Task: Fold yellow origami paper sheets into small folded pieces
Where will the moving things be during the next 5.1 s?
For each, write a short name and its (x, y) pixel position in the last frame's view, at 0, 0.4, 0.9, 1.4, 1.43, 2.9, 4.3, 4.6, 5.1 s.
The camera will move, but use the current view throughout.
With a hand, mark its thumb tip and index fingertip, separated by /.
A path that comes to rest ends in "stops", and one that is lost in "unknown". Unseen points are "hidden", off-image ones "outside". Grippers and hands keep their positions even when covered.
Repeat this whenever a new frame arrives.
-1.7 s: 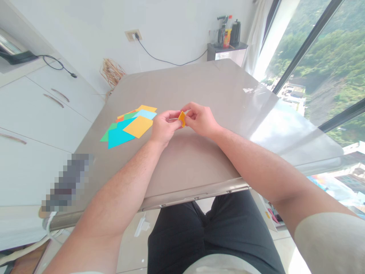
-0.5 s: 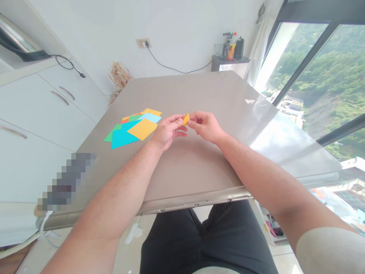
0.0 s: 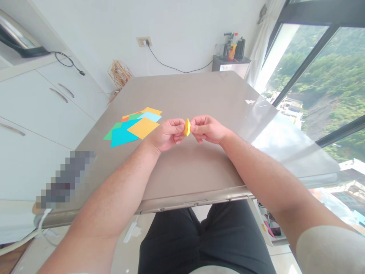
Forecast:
small folded yellow origami paper: (187, 128) (187, 129) (187, 129) (186, 126) (186, 126) (186, 123) (186, 129) (188, 125) (187, 120)
left hand: (186, 125)/(182, 131) (186, 125)/(186, 132) (186, 126)/(181, 132) (187, 123)/(181, 126) (187, 123)/(181, 126) (188, 121)/(183, 116) (186, 121)/(183, 117) (188, 124)/(184, 123) (192, 124)/(185, 123)
right hand: (188, 128)/(192, 132) (191, 128)/(193, 132) (189, 132)/(192, 133) (186, 123)/(191, 128) (186, 123)/(191, 128) (183, 122)/(190, 118) (184, 127)/(191, 131) (187, 124)/(190, 125) (187, 124)/(189, 124)

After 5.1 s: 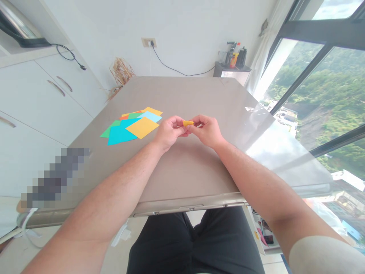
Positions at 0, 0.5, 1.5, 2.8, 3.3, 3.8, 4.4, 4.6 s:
left hand: (192, 127)/(186, 126) (191, 126)/(185, 125) (186, 119)/(186, 121) (185, 123)/(185, 119) (189, 125)/(188, 119) (189, 122)/(188, 119) (189, 120)/(185, 115) (191, 121)/(186, 114)
right hand: (187, 127)/(189, 128) (184, 126)/(187, 126) (191, 122)/(188, 123) (190, 124)/(185, 125) (198, 122)/(192, 124) (198, 121)/(190, 125) (189, 124)/(190, 116) (186, 122)/(189, 121)

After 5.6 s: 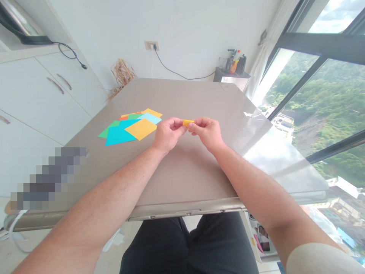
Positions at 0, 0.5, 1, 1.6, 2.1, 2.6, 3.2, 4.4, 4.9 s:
left hand: (191, 126)/(187, 125) (190, 125)/(185, 127) (185, 123)/(182, 121) (186, 124)/(182, 122) (186, 123)/(184, 125) (190, 126)/(184, 132) (193, 131)/(187, 129) (189, 126)/(191, 129) (188, 126)/(190, 129)
right hand: (188, 125)/(191, 128) (188, 122)/(189, 128) (189, 125)/(195, 130) (187, 131)/(193, 135) (183, 132)/(193, 138) (186, 127)/(193, 132) (190, 127)/(190, 121) (193, 129)/(189, 128) (194, 131)/(190, 129)

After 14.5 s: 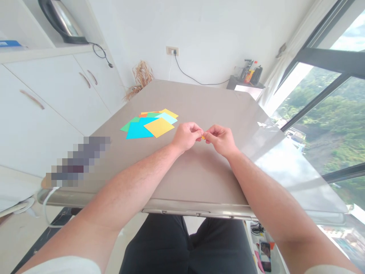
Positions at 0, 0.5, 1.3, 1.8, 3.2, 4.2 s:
left hand: (204, 133)/(201, 135) (205, 130)/(202, 130) (202, 130)/(200, 131) (204, 134)/(203, 129) (206, 136)/(202, 130) (205, 132)/(202, 127)
right hand: (203, 134)/(206, 138) (204, 132)/(207, 136) (204, 133)/(207, 139) (203, 134)/(202, 136) (206, 135)/(203, 135) (206, 133)/(202, 132)

